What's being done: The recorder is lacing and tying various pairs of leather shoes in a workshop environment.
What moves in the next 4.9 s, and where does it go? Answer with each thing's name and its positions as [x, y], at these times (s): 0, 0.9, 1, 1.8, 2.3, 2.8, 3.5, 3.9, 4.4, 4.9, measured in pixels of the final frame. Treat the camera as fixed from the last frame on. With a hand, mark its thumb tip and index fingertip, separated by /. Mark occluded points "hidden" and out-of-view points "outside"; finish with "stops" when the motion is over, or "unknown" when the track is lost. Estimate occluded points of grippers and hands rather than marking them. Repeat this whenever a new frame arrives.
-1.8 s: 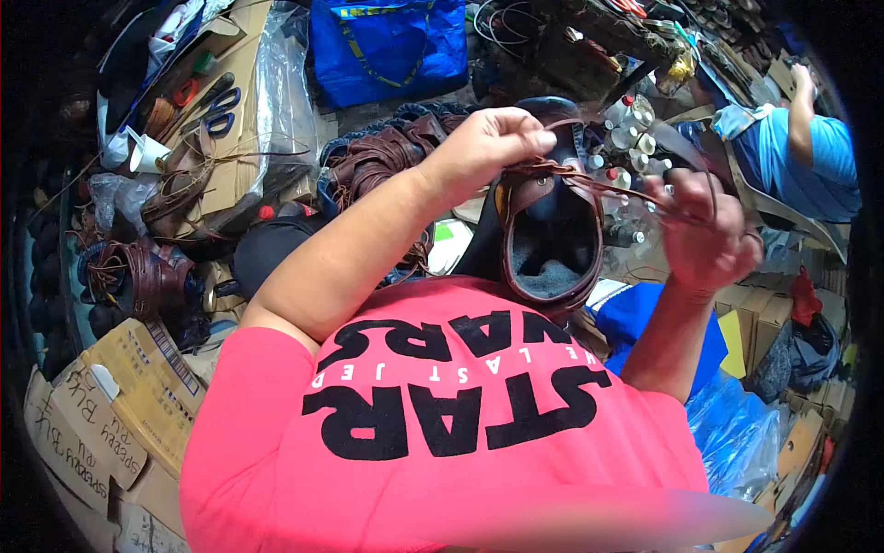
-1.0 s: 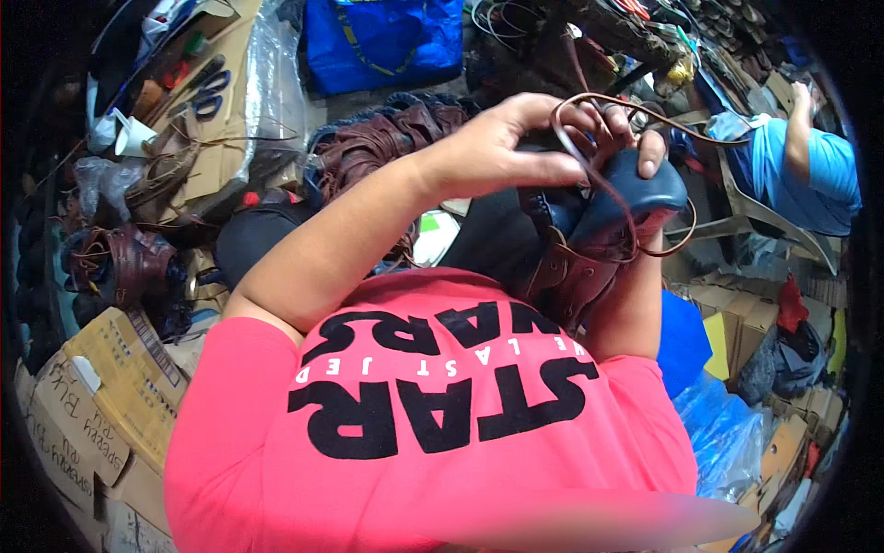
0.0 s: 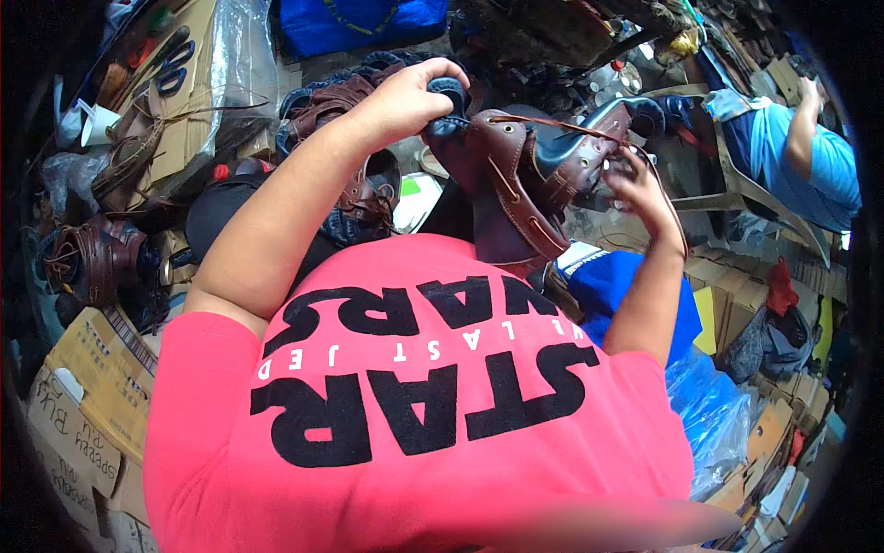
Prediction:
navy and brown leather shoe upper with yellow tag: [490, 180] [379, 161] [396, 169] [377, 180] [358, 199] [356, 195] [341, 163] [337, 151] [361, 169] [379, 129]
navy and brown leather shoe upper: [583, 159] [582, 145] [569, 142] [497, 105] [409, 102] [412, 97] [427, 85] [428, 85] [430, 84] [430, 107]
left hand: [443, 111]/[467, 91] [405, 65]/[420, 81] [410, 78]/[422, 99] [401, 98]/[410, 120] [371, 120]/[383, 138] [369, 117]/[381, 134] [363, 110]/[392, 124] [366, 115]/[395, 119] [353, 100]/[375, 120] [349, 74]/[357, 83]
right hand: [611, 179]/[618, 156] [668, 157]/[640, 131] [660, 144]/[631, 121] [542, 77]/[518, 69] [418, 63]/[406, 67] [422, 61]/[407, 64] [455, 46]/[432, 53] [454, 48]/[432, 51] [448, 52]/[431, 60] [428, 82]/[420, 79]

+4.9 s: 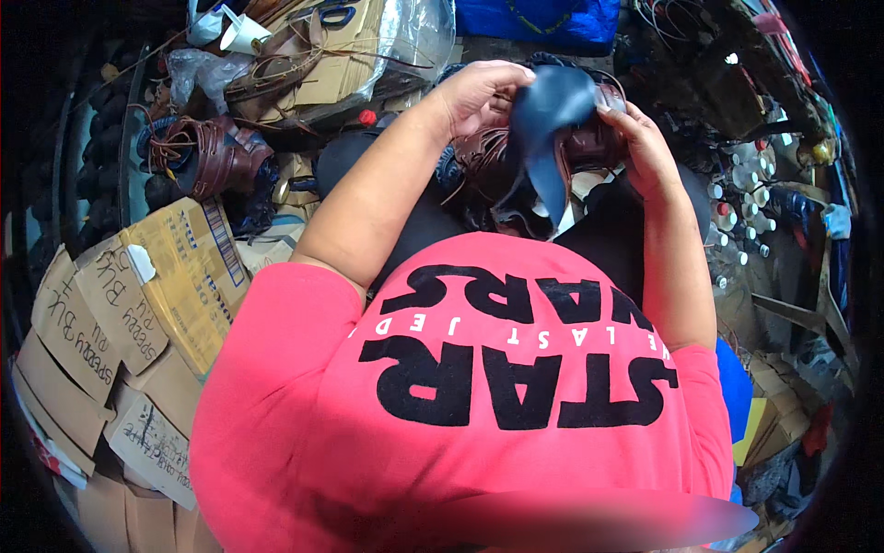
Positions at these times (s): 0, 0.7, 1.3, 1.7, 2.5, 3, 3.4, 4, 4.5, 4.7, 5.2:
navy and brown leather shoe upper with yellow tag: [547, 135] [554, 136] [543, 135] [535, 135] [522, 131] [521, 136] [520, 137] [491, 137] [504, 140] stops
navy and brown leather shoe upper: [598, 131] [606, 119] [612, 107] [606, 108] [601, 109] [603, 112] [605, 117] [643, 130] [631, 115] stops
left hand: [532, 73]/[536, 83] [542, 99]/[540, 98] [523, 107]/[531, 97] [505, 105]/[515, 96] [462, 67]/[488, 70] [450, 64]/[491, 61] [471, 53]/[504, 54] [446, 44]/[479, 52] [480, 49]/[521, 58] [475, 51]/[517, 60] [475, 52]/[514, 61]
right hand: [603, 108]/[594, 100] [612, 103]/[604, 93] [639, 97]/[622, 88] [640, 98]/[619, 89] [638, 99]/[617, 91] [644, 102]/[621, 83] [637, 107]/[613, 84] [734, 132]/[707, 105] [701, 107]/[673, 90] [701, 109]/[673, 90] [699, 103]/[664, 86]

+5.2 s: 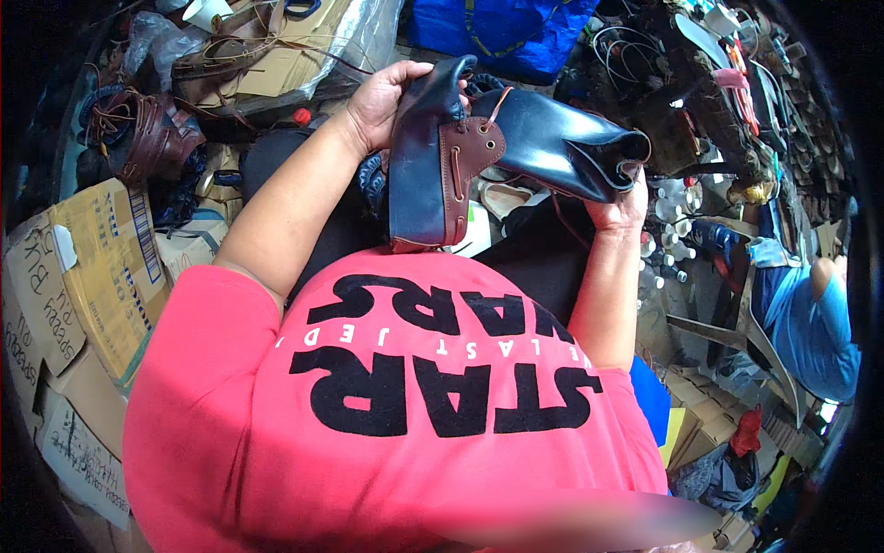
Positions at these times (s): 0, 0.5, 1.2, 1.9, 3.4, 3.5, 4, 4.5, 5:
navy and brown leather shoe upper with yellow tag: [435, 155] [448, 141] [490, 138] [485, 145] [617, 253] [637, 255] [630, 268] [597, 222] [598, 240]
navy and brown leather shoe upper: [564, 145] [556, 142] [525, 106] [535, 114] [641, 241] [657, 238] [659, 251] [615, 209] [611, 230]
left hand: [427, 66]/[463, 81] [406, 55]/[439, 66] [444, 73]/[462, 83] [466, 69]/[482, 78] [636, 210]/[629, 200] [645, 242]/[650, 223] [586, 297]/[625, 277] [565, 294]/[581, 251] [551, 317]/[567, 287]
right hand: [636, 141]/[605, 122] [621, 146]/[591, 118] [553, 166]/[559, 132] [455, 208]/[465, 175] [571, 311]/[588, 298] [563, 305]/[585, 285] [714, 240]/[689, 235] [711, 239]/[695, 229] [639, 265]/[674, 252]

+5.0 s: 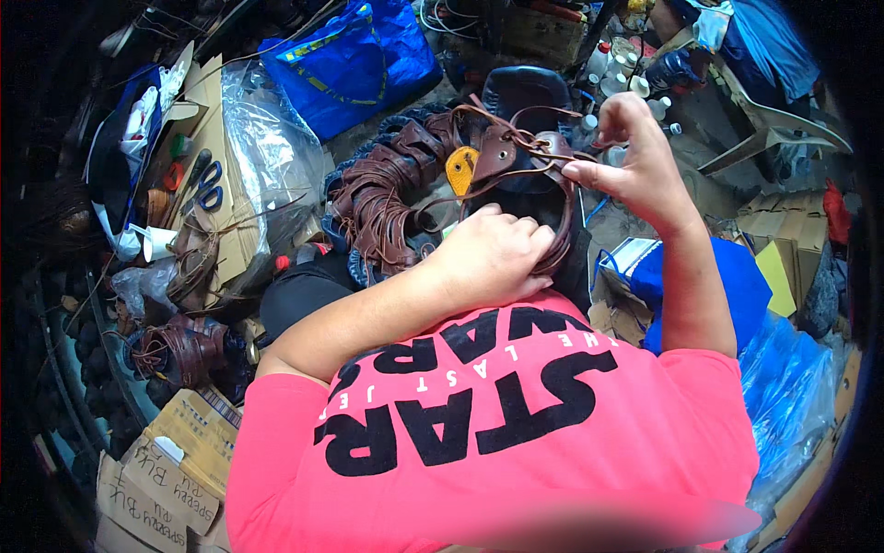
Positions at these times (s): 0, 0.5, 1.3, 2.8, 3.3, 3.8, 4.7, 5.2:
left hand: [541, 280]/[534, 246] [546, 278]/[541, 246] [536, 274]/[534, 249] [490, 100]/[495, 81] [464, 104]/[453, 119] [360, 90]/[350, 85] [508, 125]/[496, 133] [509, 124]/[500, 132]
right hand: [575, 174]/[597, 131] [556, 184]/[559, 146] [623, 185]/[630, 165] [621, 188]/[615, 194] [632, 188]/[628, 197] [641, 193]/[638, 202] [673, 159]/[674, 159] [610, 171]/[604, 172]

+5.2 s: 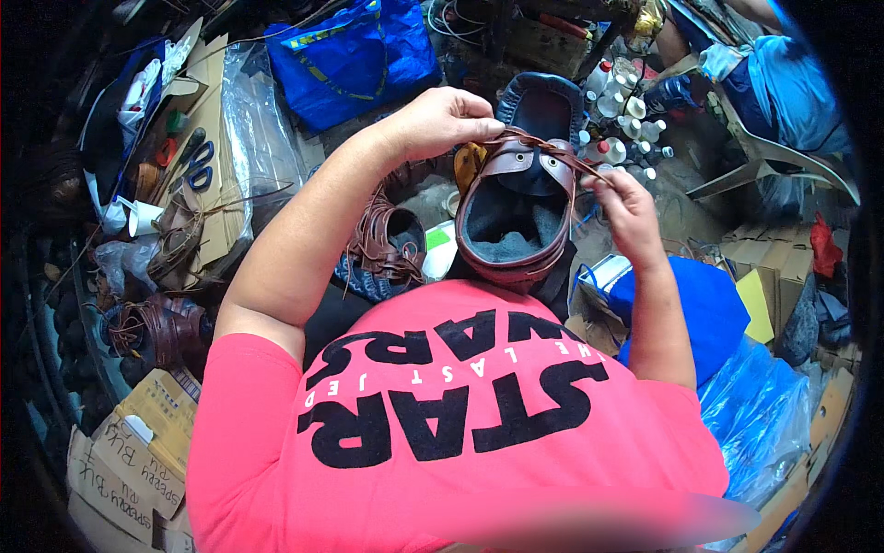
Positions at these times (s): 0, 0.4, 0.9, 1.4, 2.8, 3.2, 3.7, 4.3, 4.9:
navy and brown leather shoe upper with yellow tag: [518, 200] [519, 204] [505, 202] [572, 248] [578, 214] [564, 230] [535, 224] [530, 210] [529, 141]
navy and brown leather shoe upper: [522, 182] [523, 186] [509, 182] [572, 236] [573, 198] [558, 212] [537, 209] [532, 191] [549, 111]
left hand: [502, 131]/[492, 139] [496, 119]/[489, 120] [490, 144]/[483, 121] [558, 203]/[550, 175] [550, 155]/[579, 139] [546, 144]/[559, 133] [585, 118]/[580, 135] [511, 97]/[506, 91] [404, 91]/[409, 77]
right hand: [597, 186]/[591, 186] [642, 230]/[641, 238] [572, 196]/[563, 180] [594, 151]/[573, 127] [572, 121]/[584, 122] [572, 170]/[582, 152] [565, 161]/[584, 146] [610, 209]/[603, 206] [587, 147]/[563, 131]

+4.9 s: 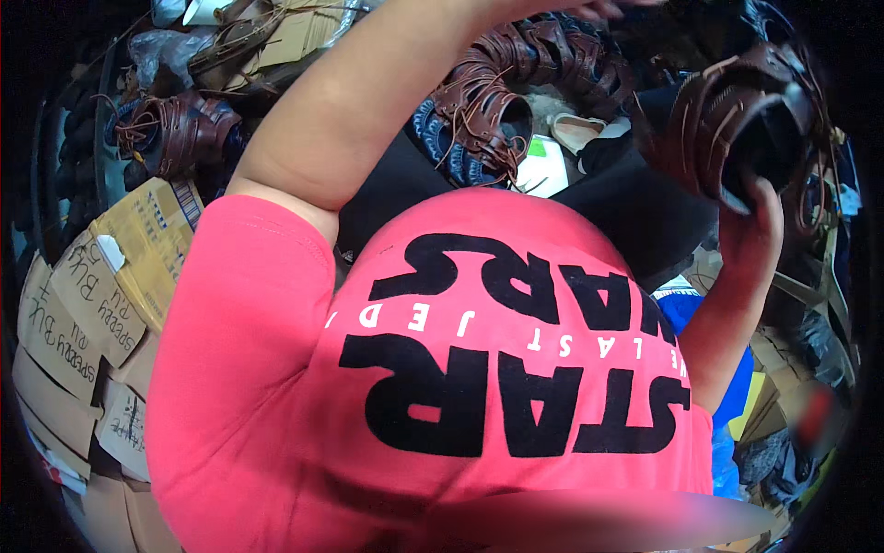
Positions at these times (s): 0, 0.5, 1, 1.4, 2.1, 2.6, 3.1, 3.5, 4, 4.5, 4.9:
navy and brown leather shoe upper with yellow tag: [711, 131] [613, 102] [600, 117] [545, 138] [543, 113] [539, 119] [555, 125] [548, 122] [517, 137] [502, 157] [509, 155]
navy and brown leather shoe upper: [746, 124] [634, 87] [616, 97] [542, 132] [538, 107] [535, 112] [554, 119] [547, 114] [515, 132] [497, 153] [504, 152]
left hand: outside [514, 138]/[539, 138] [513, 101]/[511, 101] [524, 97]/[523, 95] [526, 82]/[532, 85] [534, 88]/[536, 84] [533, 100]/[538, 98] [518, 170]/[508, 93] [468, 85]/[476, 72] [482, 100]/[481, 83] [439, 79]/[443, 65]
right hand: [759, 182]/[745, 150] [655, 113]/[635, 110] [644, 112]/[652, 97] [553, 144]/[546, 132] [537, 114]/[519, 95] [522, 115]/[514, 105] [541, 112]/[530, 95] [525, 116]/[519, 96] [508, 133]/[502, 135] [483, 148]/[469, 139] [490, 134]/[477, 133]

